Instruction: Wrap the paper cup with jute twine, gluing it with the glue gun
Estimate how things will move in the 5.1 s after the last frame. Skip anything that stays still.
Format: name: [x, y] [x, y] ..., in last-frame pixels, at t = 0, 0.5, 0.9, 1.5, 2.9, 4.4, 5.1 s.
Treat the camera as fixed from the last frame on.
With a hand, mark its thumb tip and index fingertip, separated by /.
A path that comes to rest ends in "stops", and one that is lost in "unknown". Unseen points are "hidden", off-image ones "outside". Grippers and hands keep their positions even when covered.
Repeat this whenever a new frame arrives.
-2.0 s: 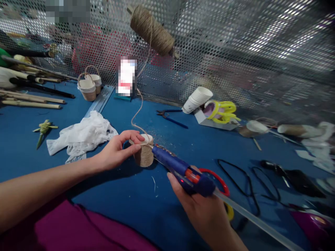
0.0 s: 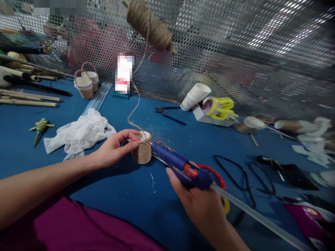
twine-wrapped paper cup: [142, 149] [142, 149] [142, 149] [142, 149] [142, 149] [142, 152] [146, 162]
blue hot glue gun: [182, 167] [184, 163] [184, 162] [183, 167] [185, 163] hidden [174, 134]
strand of jute twine: [139, 96] [139, 96] [139, 96] [139, 96] [139, 96] [140, 94] [153, 84]
left hand: [138, 142]/[136, 145] [138, 143]/[136, 145] [138, 143]/[137, 145] [137, 143]/[136, 145] [137, 143]/[137, 145] [140, 144]/[136, 147] [141, 149]/[139, 153]
right hand: [176, 167]/[168, 172] [177, 164]/[171, 168] [175, 166]/[172, 170] [174, 168]/[170, 171] [175, 167]/[172, 167] [150, 133]/[150, 138] [163, 144]/[165, 146]

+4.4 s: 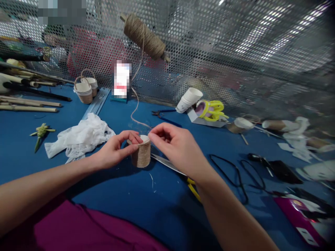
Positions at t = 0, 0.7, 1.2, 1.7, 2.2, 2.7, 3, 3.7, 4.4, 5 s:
twine-wrapped paper cup: [141, 153] [146, 162] [145, 167] [146, 167] [143, 166] [142, 168] [142, 165] [143, 166] [144, 167] [142, 149]
blue hot glue gun: hidden [171, 135] [171, 135] [171, 135] [171, 135] [171, 135] [171, 135] [171, 135] [173, 132] [181, 164]
strand of jute twine: [138, 99] [150, 90] [153, 90] [153, 90] [146, 96] [146, 97] [144, 96] [132, 100] [136, 98] [136, 98]
left hand: [139, 145]/[136, 149] [141, 150]/[139, 154] [140, 151]/[137, 155] [141, 155]/[140, 152] [149, 165]/[145, 160] [145, 159]/[144, 163] [143, 156]/[140, 159] [143, 155]/[139, 157] [143, 156]/[138, 158] [137, 145]/[135, 148]
right hand: [148, 135]/[149, 139] [160, 145]/[163, 147] [160, 151]/[163, 154] [161, 154]/[165, 156] [153, 160]/[154, 165] [151, 162]/[150, 165] [163, 150]/[160, 145] [145, 142]/[141, 143] [176, 142]/[178, 137] [166, 172]/[166, 170]

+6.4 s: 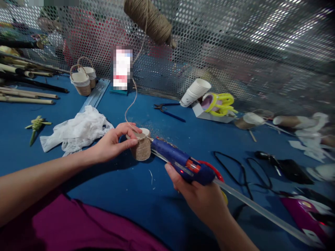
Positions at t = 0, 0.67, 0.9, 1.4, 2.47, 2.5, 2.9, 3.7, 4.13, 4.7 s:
right hand: [169, 167]/[168, 165] [170, 163]/[168, 165] [170, 164]/[170, 171] [169, 164]/[171, 173] [164, 169]/[162, 169] [165, 169]/[162, 169] [169, 167]/[169, 170] [169, 168]/[167, 171] [163, 169]/[161, 169] [169, 167]/[170, 171]

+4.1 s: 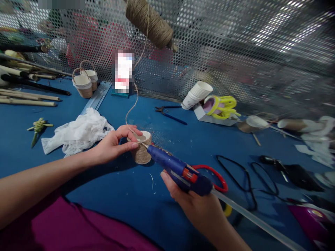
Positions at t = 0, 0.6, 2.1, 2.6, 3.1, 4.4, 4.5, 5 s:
twine-wrapped paper cup: [142, 149] [142, 149] [142, 149] [140, 153] [145, 161] [143, 178] [144, 177] [149, 161]
blue hot glue gun: [180, 171] [185, 166] [171, 124] [169, 129] stops
strand of jute twine: [138, 92] [138, 92] [138, 92] [136, 89] [157, 81] [161, 82] [160, 82] [157, 82]
left hand: [139, 144]/[133, 146] [137, 143]/[133, 146] [137, 144]/[133, 146] [139, 146]/[135, 148] [140, 150]/[136, 152] [138, 154]/[135, 157] [138, 153]/[137, 154] [131, 127]/[132, 137]
right hand: [164, 173]/[162, 173] [170, 171]/[171, 176] [169, 127]/[169, 135] [132, 136]/[138, 139] [160, 146]/[159, 144] [160, 154]/[159, 158] [160, 153]/[158, 158] [159, 150]/[159, 157]

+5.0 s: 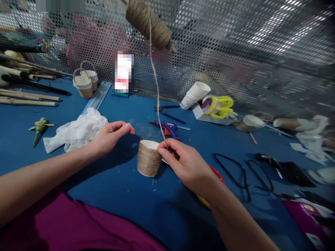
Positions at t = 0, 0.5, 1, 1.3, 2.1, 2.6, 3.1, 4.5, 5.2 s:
twine-wrapped paper cup: [149, 159] [144, 161] [143, 162] [143, 158] [140, 157] stops
blue hot glue gun: [169, 128] [169, 128] [169, 128] [169, 128] [169, 128] [171, 129] [197, 148] [186, 163] [186, 163]
strand of jute twine: [157, 82] [152, 84] [151, 85] [143, 85] stops
left hand: [132, 127]/[132, 136] [146, 156]/[143, 154] [147, 156]/[143, 158] [142, 149]/[138, 151] [136, 147]/[132, 146] stops
right hand: [159, 148]/[159, 155] [151, 153]/[149, 160] [151, 154]/[147, 151] [170, 134]/[169, 129] [170, 136]/[173, 132] [173, 137]/[172, 133] [178, 156]/[174, 156] [172, 170]/[173, 180] [172, 169]/[173, 181]

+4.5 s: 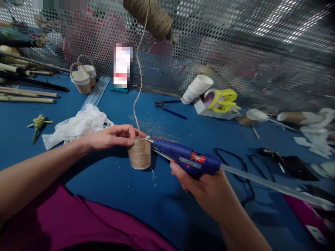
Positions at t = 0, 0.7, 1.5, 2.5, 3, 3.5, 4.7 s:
blue hot glue gun: [186, 158] [186, 157] [187, 156] [185, 162] [182, 166] [182, 167] hidden
right hand: [173, 165]/[173, 175] [172, 164]/[174, 176] [173, 164]/[177, 177] [171, 168]/[176, 183] [170, 173]/[165, 172] [168, 172]/[165, 173] unknown

